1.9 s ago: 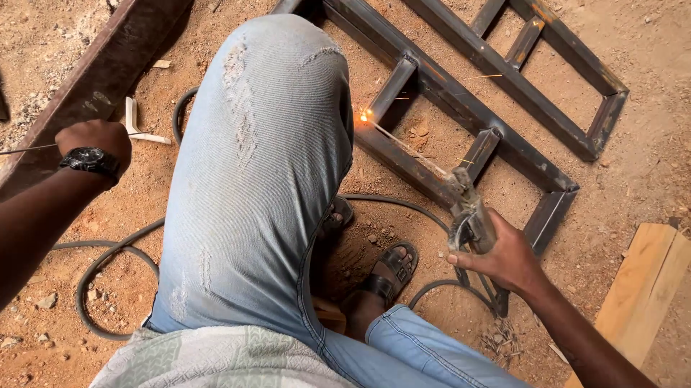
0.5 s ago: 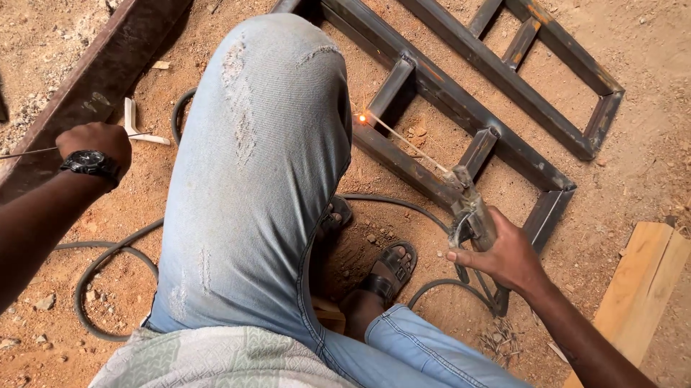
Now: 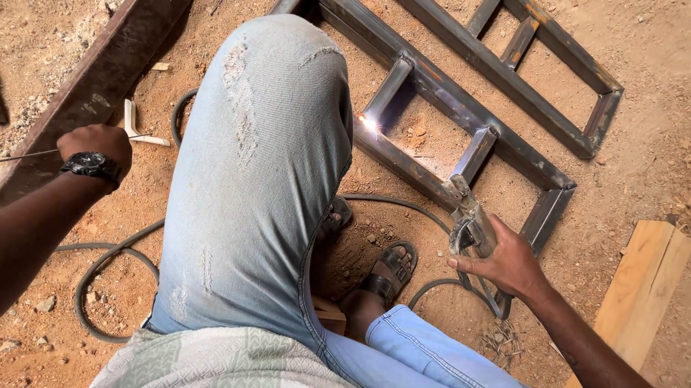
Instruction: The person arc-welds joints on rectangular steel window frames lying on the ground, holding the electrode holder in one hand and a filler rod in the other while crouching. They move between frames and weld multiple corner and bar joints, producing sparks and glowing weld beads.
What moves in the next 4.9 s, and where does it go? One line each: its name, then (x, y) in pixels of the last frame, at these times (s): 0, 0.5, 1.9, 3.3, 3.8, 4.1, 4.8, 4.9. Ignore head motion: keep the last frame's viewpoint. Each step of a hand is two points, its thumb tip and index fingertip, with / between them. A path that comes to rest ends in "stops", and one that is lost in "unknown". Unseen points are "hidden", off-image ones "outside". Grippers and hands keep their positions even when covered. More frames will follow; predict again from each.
right hand: (453, 265)/(488, 218) (450, 263)/(482, 220) (447, 256)/(476, 208) (447, 250)/(480, 206) (450, 254)/(477, 205) (454, 258)/(483, 212) (450, 255)/(476, 215) (452, 255)/(477, 215)

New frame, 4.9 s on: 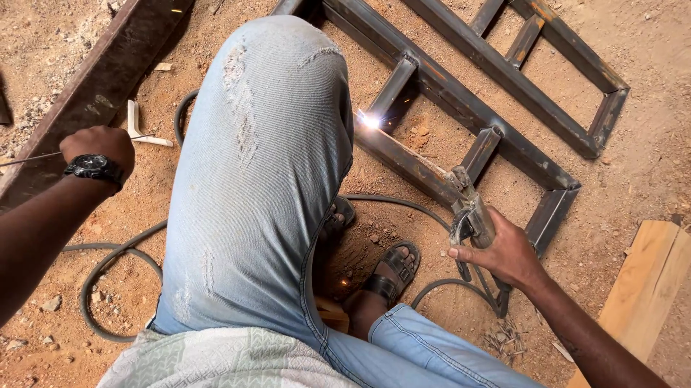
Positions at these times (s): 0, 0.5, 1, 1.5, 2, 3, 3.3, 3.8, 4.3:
welding electrode holder with electrode: (474, 214) (473, 215) (474, 219) (476, 217) (477, 220) (481, 222) (524, 215) (592, 142) (503, 105)
thin metal filler rod: (65, 152) (64, 157) (67, 159) (66, 160) (68, 163) (80, 159) (91, 162) (95, 162) hidden
left hand: (117, 147)/(109, 160) (117, 151)/(110, 163) (118, 149)/(114, 159) (120, 152)/(114, 163) (121, 154)/(114, 164) (131, 151)/(124, 163) (140, 159)/(130, 165) (140, 165)/(130, 172) (176, 147)/(180, 145)
right hand: (452, 256)/(478, 216) (453, 258)/(488, 209) (454, 263)/(491, 212) (454, 259)/(487, 212) (457, 262)/(492, 214) (458, 266)/(496, 215) (491, 262)/(530, 212) (552, 202)/(598, 148) (485, 147)/(517, 100)

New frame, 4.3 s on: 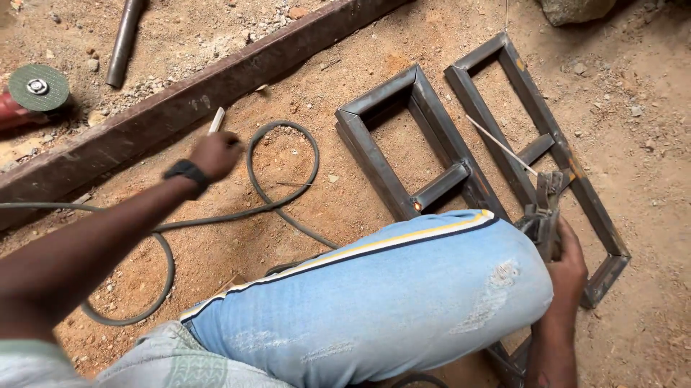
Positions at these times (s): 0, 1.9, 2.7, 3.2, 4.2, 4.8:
welding electrode holder with electrode: (545, 218) outside outside outside outside outside
thin metal filler rod: hidden hidden (535, 303) (513, 304) (504, 297) (512, 296)
right hand: (522, 245)/(557, 218) outside outside outside outside outside

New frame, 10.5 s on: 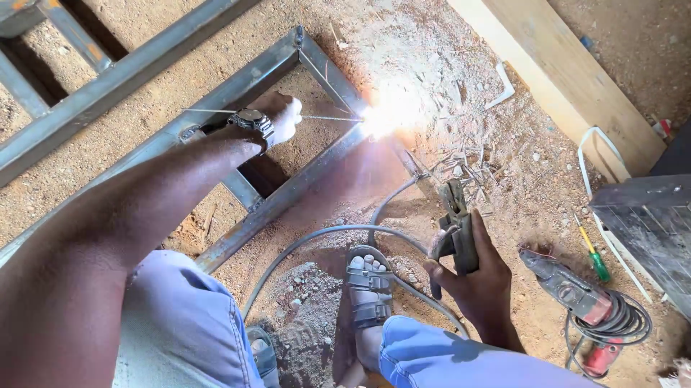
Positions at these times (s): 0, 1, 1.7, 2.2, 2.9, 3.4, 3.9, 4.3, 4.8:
welding electrode holder with electrode: (458, 227) (446, 219) (447, 218) (445, 217) (442, 215) (441, 214) (441, 215) (441, 214) (445, 209)
right hand: (429, 263)/(476, 211) (419, 256)/(463, 201) (421, 253)/(462, 200) (419, 254)/(460, 200) (416, 253)/(456, 197) (415, 251)/(456, 197) (414, 254)/(457, 196) (415, 252)/(457, 194) (418, 246)/(461, 191)

